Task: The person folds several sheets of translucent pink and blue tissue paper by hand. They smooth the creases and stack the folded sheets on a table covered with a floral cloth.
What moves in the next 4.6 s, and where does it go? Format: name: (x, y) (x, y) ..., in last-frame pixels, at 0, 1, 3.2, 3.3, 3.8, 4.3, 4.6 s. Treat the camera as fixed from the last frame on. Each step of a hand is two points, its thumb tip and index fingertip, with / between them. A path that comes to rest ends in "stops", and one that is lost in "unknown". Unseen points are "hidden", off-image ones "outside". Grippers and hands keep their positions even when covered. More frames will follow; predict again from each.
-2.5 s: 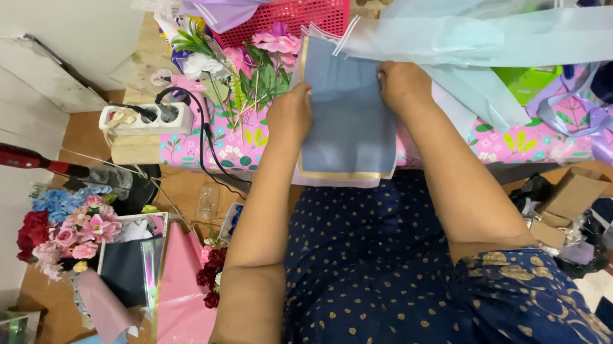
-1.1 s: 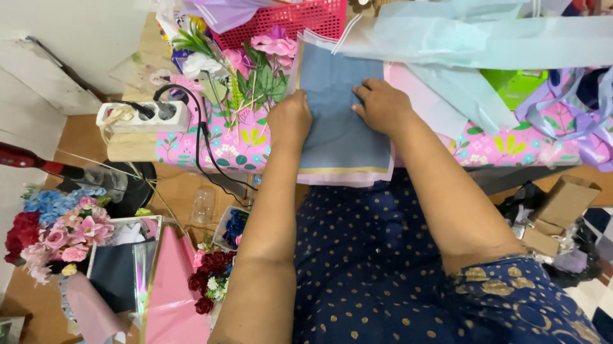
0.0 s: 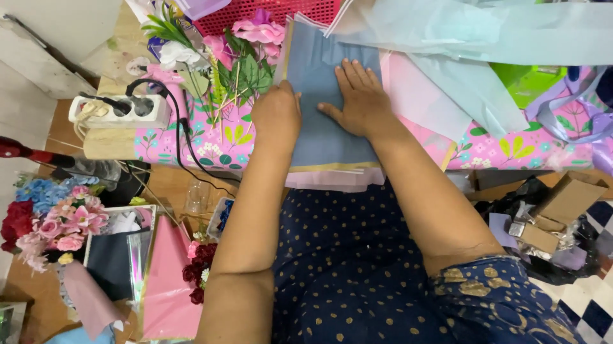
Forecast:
dark blue sheet with gold border: (330, 103) (325, 120) stops
short light blue sheet with white stripes: hidden hidden hidden hidden (371, 56) (292, 94) (306, 114)
light blue sheet with gold edge: hidden hidden hidden hidden hidden (388, 56) (399, 71)
long light blue sheet with white stripes: (474, 29) (474, 29) hidden hidden hidden (481, 57) (459, 70)
left hand: (300, 91)/(291, 89) (532, 206)/(612, 140) (431, 70)/(438, 75) (448, 69)/(476, 84) (372, 59)/(359, 42) (288, 104)/(284, 102) (292, 120)/(297, 146)

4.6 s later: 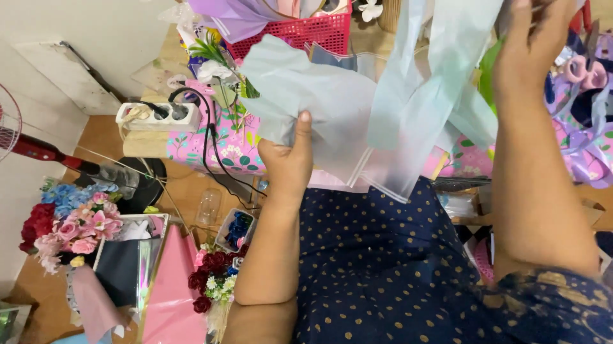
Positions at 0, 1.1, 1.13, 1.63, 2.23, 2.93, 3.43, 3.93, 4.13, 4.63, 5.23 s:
short light blue sheet with white stripes: (316, 110) (282, 115) (291, 118) (398, 167) (374, 192) (336, 105) (325, 96) (338, 111) (335, 115) (336, 96) (336, 113)
light blue sheet with gold edge: (395, 86) (481, 98) stops
left hand: (305, 114)/(308, 136) (264, 127)/(249, 112) (271, 128)/(254, 113) (367, 160)/(361, 149) (325, 143)/(327, 167) (323, 104)/(293, 72) (351, 150)/(332, 122) stops
right hand: (521, 3)/(525, 7) (479, 73)/(510, 62) (478, 73)/(514, 58) (413, 127)/(416, 111) (403, 150)/(407, 142) (357, 71)/(367, 47) (322, 113)/(323, 75) (332, 117)/(341, 87) (331, 108)/(346, 79) (316, 137)/(317, 104) (323, 100)/(326, 76)

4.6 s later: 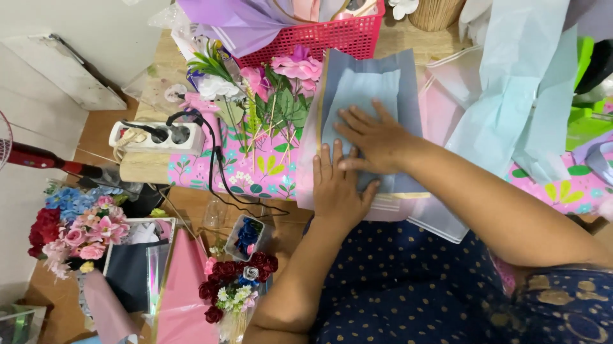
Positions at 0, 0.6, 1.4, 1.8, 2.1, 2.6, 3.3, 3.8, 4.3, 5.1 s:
short light blue sheet with white stripes: (362, 119) (361, 137) (369, 129) (329, 136) stops
light blue sheet with gold edge: (551, 119) (551, 119) (578, 116) outside (535, 132) (496, 136) (409, 138) (445, 148) (521, 198) (555, 255)
left hand: (379, 182)/(353, 149) (379, 181)/(354, 148) (398, 163)/(384, 133) (478, 177)/(467, 145) (500, 167)/(514, 157) (515, 201)/(502, 186) (440, 206)/(430, 185) (460, 214)/(453, 189) (500, 257)/(491, 244) (483, 288)/(488, 258)
right hand: (337, 164)/(337, 122) (344, 118)/(346, 87) (578, 108)/outside outside (582, 185)/(606, 171) (543, 243)/(585, 215) outside (596, 218)/(606, 206) (555, 259)/(539, 227) (584, 246)/(599, 249)

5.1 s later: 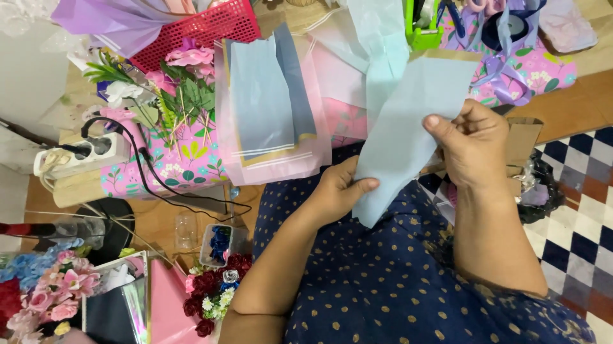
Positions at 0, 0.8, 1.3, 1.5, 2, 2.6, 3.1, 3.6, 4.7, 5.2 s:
light blue sheet with gold edge: (414, 134) (261, 70) (272, 74) (272, 79) (266, 87) (268, 99) (268, 103) (263, 91) stops
long light blue sheet with white stripes: (385, 53) (385, 53) (385, 53) (385, 53) (385, 53) (385, 53) (385, 53) (385, 53) (411, 74) (385, 86)
left hand: (375, 180)/(381, 160) (227, 116)/(222, 104) (291, 137)/(266, 119) (294, 138)/(253, 123) (290, 143)/(254, 123) (286, 144)/(255, 123) (284, 145)/(255, 127) (286, 146)/(255, 127) (365, 95)/(368, 80) (380, 122)/(379, 115)
right hand: (428, 119)/(439, 118) (288, 86)/(284, 81) (278, 105)/(278, 108) (281, 120)/(263, 118) (249, 112)/(245, 91) (238, 78)/(243, 53) (238, 85)/(246, 56) (265, 71)/(256, 24) (429, 74)/(435, 25) (417, 95)/(439, 65)

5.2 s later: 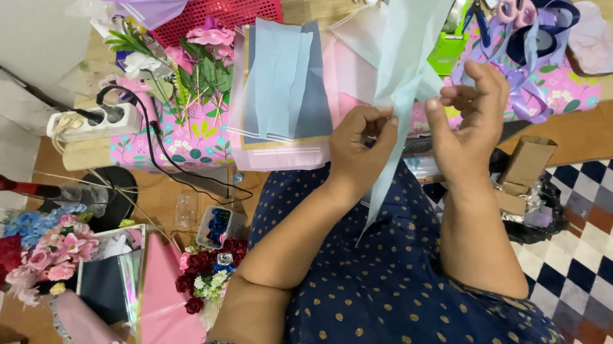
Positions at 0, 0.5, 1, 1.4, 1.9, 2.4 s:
long light blue sheet with white stripes: (402, 86) (417, 110) (422, 135) (422, 153) (415, 154) (409, 138)
left hand: (393, 122)/(393, 115) (394, 144)/(400, 140) (406, 157)/(405, 157) (407, 165)/(402, 171) (397, 159)/(392, 168) (395, 136)/(400, 143)
right hand: (433, 99)/(460, 71) (420, 140)/(420, 140) (434, 134)/(433, 140) (433, 130)/(433, 136) (424, 125)/(428, 126) (420, 142)/(421, 143)

